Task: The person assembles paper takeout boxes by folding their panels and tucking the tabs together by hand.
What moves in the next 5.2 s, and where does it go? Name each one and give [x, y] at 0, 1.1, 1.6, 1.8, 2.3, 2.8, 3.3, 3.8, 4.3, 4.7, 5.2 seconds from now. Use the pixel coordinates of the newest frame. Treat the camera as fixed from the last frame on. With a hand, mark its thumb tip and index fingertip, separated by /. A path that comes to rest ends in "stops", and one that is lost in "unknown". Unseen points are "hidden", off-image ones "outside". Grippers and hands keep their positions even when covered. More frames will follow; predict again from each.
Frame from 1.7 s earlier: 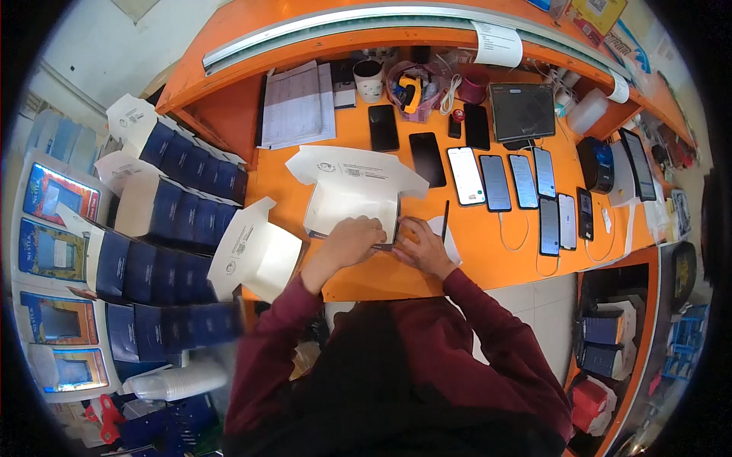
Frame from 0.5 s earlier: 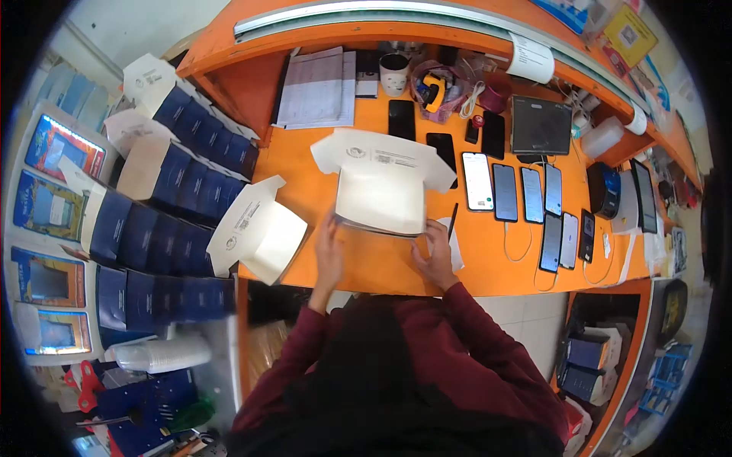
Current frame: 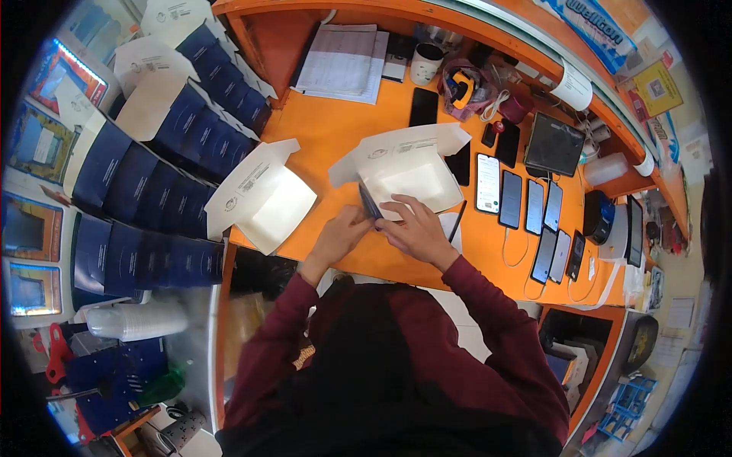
stack of nested navy and white takeout boxes: [406, 177] [410, 175] [406, 173] [397, 180] [386, 183] [387, 183] [386, 193] [381, 196] [393, 189] hidden hidden
navy and white paper takeout box: [267, 201] [267, 201] [267, 201] [267, 201] [267, 201] [267, 201] [267, 201] [267, 201] [260, 208] [381, 203] [384, 192]
left hand: [365, 231]/[371, 223] [364, 194]/[359, 194] [362, 195]/[358, 195] [350, 184]/[347, 184] [390, 229]/[421, 201] [395, 228]/[418, 198] [348, 231]/[344, 217] [332, 231]/[325, 215] [247, 256]/[235, 233] [340, 246]/[313, 203] [363, 233]/[341, 185]
right hand: [389, 235]/[381, 222] [382, 212]/[375, 189] [379, 213]/[373, 192] [413, 198]/[414, 176] [437, 200]/[439, 197] [438, 197]/[441, 191] [408, 240]/[414, 228] [411, 240]/[419, 234] [410, 236]/[418, 214] [431, 230]/[441, 200] [411, 243]/[439, 200]

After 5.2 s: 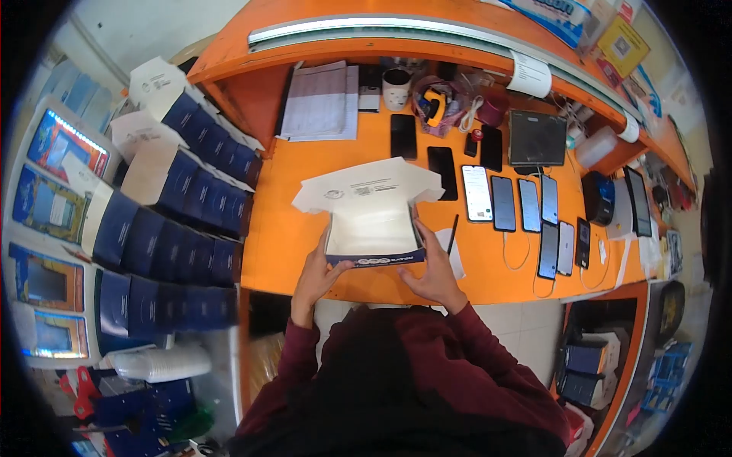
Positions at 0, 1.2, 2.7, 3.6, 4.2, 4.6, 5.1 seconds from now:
navy and white paper takeout box: [371, 222] [370, 211] [391, 207] [397, 205] [397, 207] [384, 214] [370, 222]
left hand: [355, 263]/[330, 222] [393, 259]/[398, 251] [364, 265]/[364, 257] [354, 225]/[352, 234] [353, 224]/[350, 231] [344, 221]/[337, 207] [390, 267]/[410, 226]
right hand: [400, 266]/[420, 220] [411, 259]/[416, 251] [379, 265]/[367, 257] [372, 246]/[358, 218] [372, 248]/[360, 221] [437, 213]/[453, 187] [424, 228]/[427, 222]

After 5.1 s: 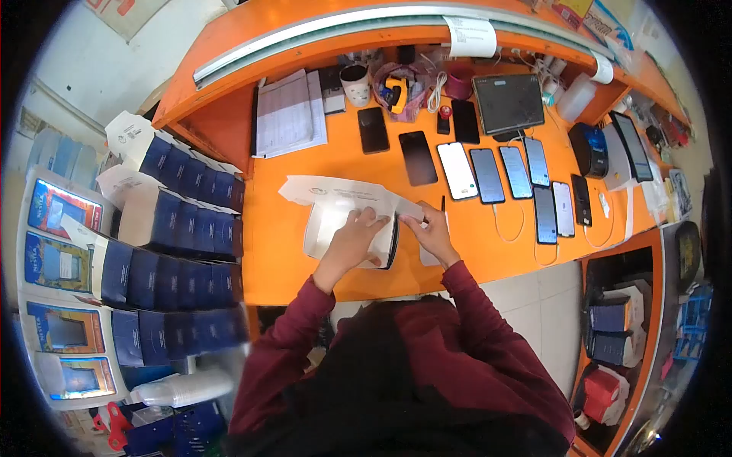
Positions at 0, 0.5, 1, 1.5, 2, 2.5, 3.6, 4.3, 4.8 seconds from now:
navy and white paper takeout box: [126, 338] [126, 338] [126, 338] [126, 338] [92, 322] [334, 211] [338, 223] stops
left hand: [375, 262]/[387, 218] [374, 266]/[389, 223] [378, 241]/[372, 215] [137, 358]/[125, 359] [132, 337]/[126, 345] [334, 295]/[268, 271] [323, 268]/[304, 243] [368, 268]/[376, 254] [362, 266]/[374, 255]
right hand: [401, 217]/[404, 210] [405, 218]/[407, 216] [404, 207]/[419, 193] [390, 235]/[387, 216] [354, 266]/[354, 242] [391, 238]/[392, 206] [372, 260]/[385, 229] [389, 263]/[386, 247] [386, 265]/[388, 256]

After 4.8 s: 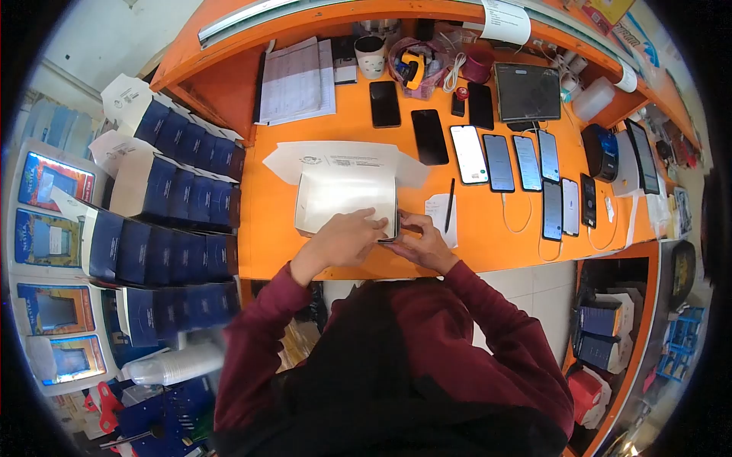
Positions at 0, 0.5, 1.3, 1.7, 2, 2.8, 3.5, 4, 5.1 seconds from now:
navy and white paper takeout box: [347, 194] [356, 191] [360, 199] [372, 196] [373, 198] [365, 204] [349, 220] [359, 209] [340, 196]
left hand: [367, 245]/[381, 234] [333, 246]/[317, 219] [348, 259]/[347, 255] [334, 226]/[337, 234] [336, 227]/[336, 231] [324, 223]/[317, 218] [376, 260]/[393, 219] [327, 215]/[316, 212] [329, 247]/[319, 247]
right hand: [391, 246]/[394, 236] [403, 235]/[415, 207] [363, 264]/[349, 250] [359, 238]/[339, 219] [362, 243]/[343, 222] [423, 180]/[430, 154] [411, 215]/[414, 212] [410, 197]/[421, 178] [397, 190]/[383, 175]

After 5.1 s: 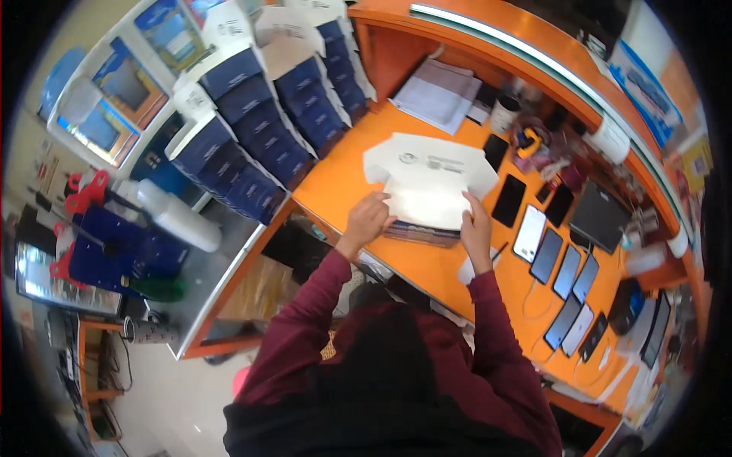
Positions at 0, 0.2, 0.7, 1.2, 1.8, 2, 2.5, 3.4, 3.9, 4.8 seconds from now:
navy and white paper takeout box: [428, 186] [420, 192] [396, 157] hidden hidden hidden hidden hidden hidden hidden
navy and white paper takeout box: [199, 147] [199, 147] [224, 131] [432, 201] [376, 183] [371, 175] [374, 172] [389, 174] [383, 167] [389, 177]
left hand: [393, 215]/[386, 210] [305, 184]/[291, 175] [259, 165]/[257, 166] [390, 245]/[377, 176] [338, 196]/[341, 165] [332, 200]/[336, 158] [368, 213]/[381, 203] [346, 187]/[358, 162] [338, 203]/[341, 194] [343, 177]/[340, 182]
right hand: [469, 213]/[467, 195] [457, 212]/[459, 197] [359, 185]/[371, 162] [481, 215]/[480, 208] [379, 222]/[412, 197] [375, 217]/[404, 201] [385, 226]/[397, 212] [389, 228]/[400, 218] [347, 203]/[343, 183] [352, 198]/[348, 173]

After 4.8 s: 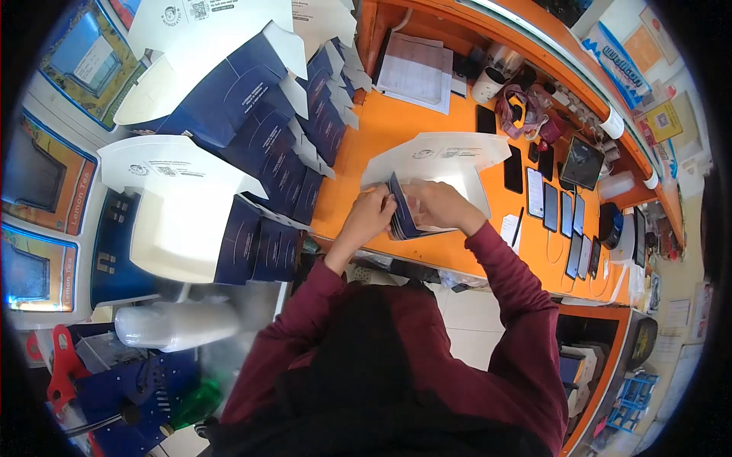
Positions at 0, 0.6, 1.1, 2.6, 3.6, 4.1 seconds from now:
navy and white paper takeout box: [439, 185] [436, 192] [424, 203] [462, 173] [483, 197] [474, 191]
left hand: [394, 199]/[388, 205] [393, 200]/[386, 205] [406, 204]/[402, 184] [446, 232]/[416, 181] [470, 231]/[479, 191] [466, 229]/[467, 179]
right hand: [414, 221]/[399, 193] [405, 229]/[397, 198] [468, 207]/[470, 197] [498, 182]/[493, 175] [479, 207]/[508, 186] [483, 191]/[504, 168]

